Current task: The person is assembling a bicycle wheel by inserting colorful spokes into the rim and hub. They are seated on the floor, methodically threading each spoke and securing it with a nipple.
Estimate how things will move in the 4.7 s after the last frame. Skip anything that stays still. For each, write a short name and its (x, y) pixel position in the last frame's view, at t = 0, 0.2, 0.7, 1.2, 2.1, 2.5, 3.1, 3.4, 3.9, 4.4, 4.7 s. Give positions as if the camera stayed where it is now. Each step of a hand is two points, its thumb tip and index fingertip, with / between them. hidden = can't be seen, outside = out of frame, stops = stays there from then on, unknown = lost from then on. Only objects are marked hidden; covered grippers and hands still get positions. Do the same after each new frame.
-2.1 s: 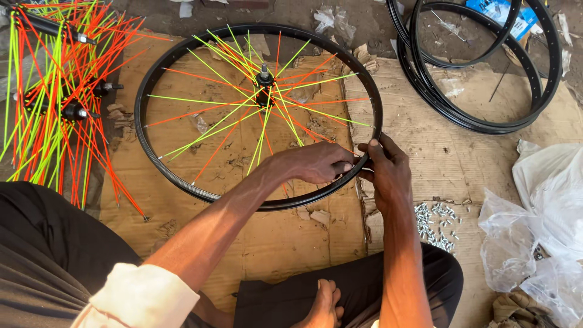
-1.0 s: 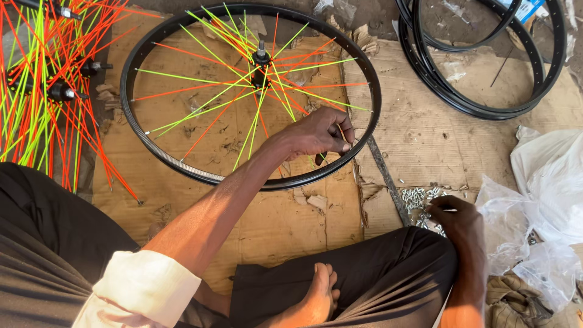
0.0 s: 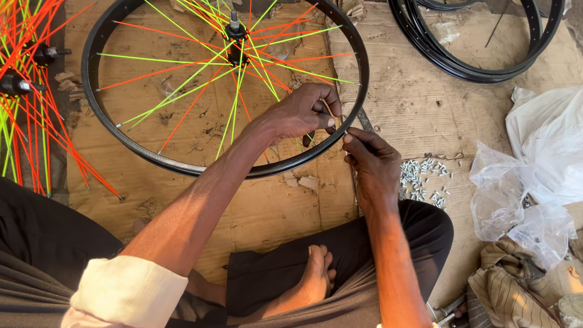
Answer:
black bicycle wheel with orange and green spokes: (225, 75) (224, 75) (224, 75) (227, 74) (224, 75) (229, 73) (236, 67) (238, 85) (229, 83) stops
handful of silver spoke nipples: hidden hidden hidden hidden (358, 145) (359, 147) hidden hidden hidden (348, 177) (345, 177)
left hand: (332, 123)/(332, 116) (332, 122)/(331, 114) (331, 127)/(326, 117) (339, 119)/(342, 111) (334, 120)/(342, 106) (308, 171)/(307, 120) (353, 137)/(332, 136) (329, 153)/(330, 152) (321, 155)/(325, 147) (317, 149)/(321, 143) (318, 151)/(322, 144)
right hand: (345, 138)/(347, 131) (337, 139)/(339, 133) (336, 140)/(339, 137) (335, 136)/(340, 132) (334, 137)/(337, 135) (336, 139)/(339, 135) (370, 138)/(367, 131) (375, 145)/(372, 143) (340, 168)/(342, 160) (324, 168)/(328, 166) (322, 169)/(326, 168)

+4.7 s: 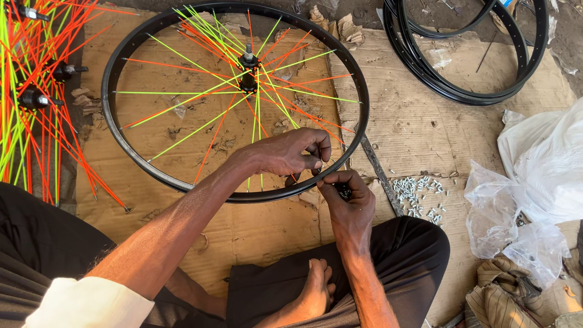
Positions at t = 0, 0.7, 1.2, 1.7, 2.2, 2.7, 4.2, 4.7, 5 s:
black bicycle wheel with orange and green spokes: (236, 102) (236, 98) (231, 90) (234, 93) (234, 94) (234, 94) (239, 96) (239, 91) (235, 93)
handful of silver spoke nipples: (343, 191) (345, 184) (333, 178) (334, 179) (333, 179) hidden hidden hidden hidden
left hand: (318, 166)/(322, 160) (331, 158)/(335, 148) (313, 157)/(324, 139) (319, 156)/(329, 138) (302, 138)/(315, 117) (229, 53)/(230, 41) (245, 49)/(248, 63) (253, 40)/(253, 51) (241, 38)/(252, 43)
right hand: (321, 183)/(325, 182) (319, 173)/(328, 167) (309, 167)/(313, 163) (312, 169)/(315, 168) (314, 172)/(322, 165) (326, 166)/(324, 167) (320, 167)/(326, 169) (321, 163)/(328, 164) (326, 160)/(334, 158)

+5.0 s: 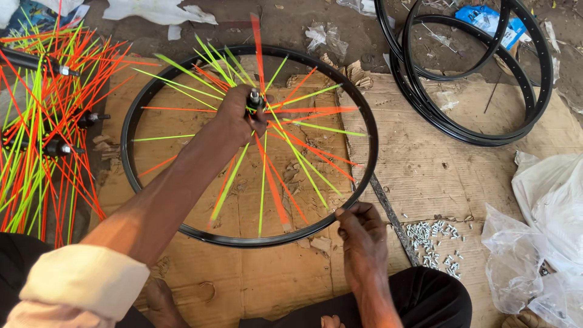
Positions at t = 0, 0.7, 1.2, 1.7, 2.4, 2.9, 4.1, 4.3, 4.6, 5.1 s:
black bicycle wheel with orange and green spokes: (250, 145) (251, 150) (252, 152) (250, 152) (244, 149) (248, 152) (249, 155) (248, 155) (246, 159) (247, 160)
handful of silver spoke nipples: hidden hidden (372, 201) (375, 205) hidden hidden (363, 241) (361, 240) (355, 237) (354, 239)
left hand: (255, 92)/(265, 96) (252, 95)/(264, 105) (274, 135)/(275, 137) (310, 168)/(282, 158) (325, 215)/(325, 216) (326, 221)/(321, 222) (332, 220)/(326, 218) (332, 218)/(329, 219) (335, 220)/(335, 209) (334, 211)/(341, 201)
right hand: (341, 211)/(349, 209) (374, 180)/(376, 179) (370, 179)/(372, 181) (373, 182)/(375, 182) (372, 191)/(372, 185) (380, 189)/(377, 193) (336, 229)/(342, 228) (338, 227)/(347, 224) (333, 226)/(337, 223) (330, 229)/(337, 223)

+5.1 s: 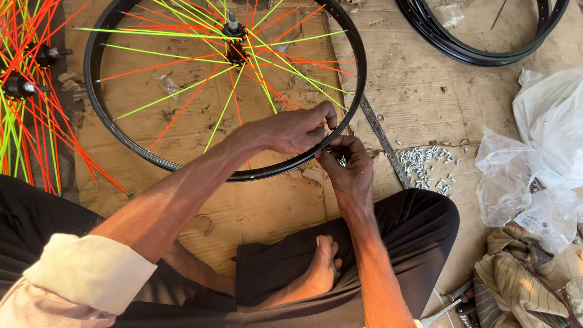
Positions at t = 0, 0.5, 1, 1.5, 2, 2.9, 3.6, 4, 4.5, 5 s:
handful of silver spoke nipples: (342, 160) (341, 163) hidden hidden hidden hidden hidden (357, 144) hidden hidden
left hand: (322, 134)/(330, 124) (320, 141)/(334, 121) (320, 134)/(330, 119) (300, 169)/(308, 132) (334, 143)/(324, 134) (328, 122)/(337, 118) (328, 123)/(334, 116) stops
right hand: (318, 151)/(325, 145) (321, 151)/(326, 149) (329, 153)/(332, 146) (336, 154)/(336, 145) (369, 149)/(368, 139) (354, 136)/(357, 134) (338, 142)/(344, 135) (338, 144)/(344, 139) (337, 140)/(341, 134) (338, 139)/(339, 133)

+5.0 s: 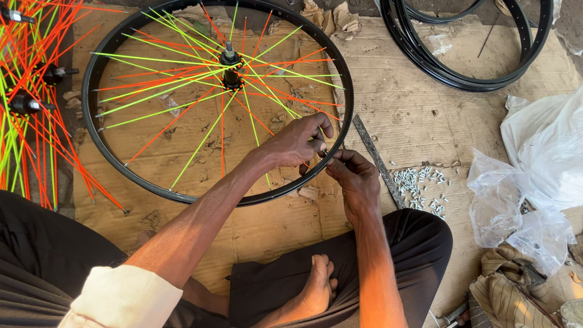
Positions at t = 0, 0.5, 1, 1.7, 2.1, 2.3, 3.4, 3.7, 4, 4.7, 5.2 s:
black bicycle wheel with orange and green spokes: (218, 100) (218, 100) (221, 105) (219, 102) (220, 104) (217, 102) (219, 101) (219, 101) (224, 101) (223, 101) (232, 99)
left hand: (323, 146)/(327, 137) (330, 150)/(335, 128) (328, 149)/(335, 131) (325, 146)/(329, 128) (209, 70)/(206, 52) (209, 67)/(208, 53) (247, 89)/(248, 90) (241, 85)/(239, 92) (229, 83)/(236, 86) (213, 47)/(230, 64) (215, 54)/(230, 62)
right hand: (330, 163)/(331, 157) (329, 161)/(329, 159) (330, 163)/(332, 158) (328, 165)/(329, 160) (325, 164)/(328, 157) (327, 163)/(328, 158) (325, 159)/(328, 158) (324, 159)/(327, 159) (325, 159)/(329, 159) (324, 159)/(330, 158) (360, 129)/(365, 124)

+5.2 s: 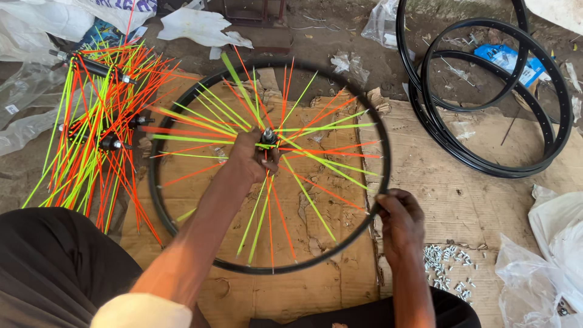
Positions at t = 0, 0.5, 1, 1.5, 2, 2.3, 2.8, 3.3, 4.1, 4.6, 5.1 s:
black bicycle wheel with orange and green spokes: (270, 164) (263, 169) (258, 172) (256, 171) (255, 169) (256, 170) (256, 169) (256, 169) (256, 168) (256, 172) (262, 170)
left hand: (260, 127)/(271, 134) (284, 156)/(285, 155) (313, 193)/(309, 180) (354, 227)/(347, 224) (346, 222)/(347, 220) (343, 219)/(347, 216) (342, 219)/(348, 214) (347, 221)/(352, 212) (346, 221)/(354, 202) (349, 224)/(356, 207) (322, 263)/(324, 246)
right hand: (382, 200)/(388, 196) (372, 200)/(377, 197) (371, 203)/(376, 199) (380, 215)/(377, 207) (371, 236)/(373, 230) (363, 235)/(366, 226) (350, 236)/(356, 233) (349, 233)/(354, 229) (372, 238)/(368, 229) (354, 236)/(352, 245) (353, 232)/(352, 243)

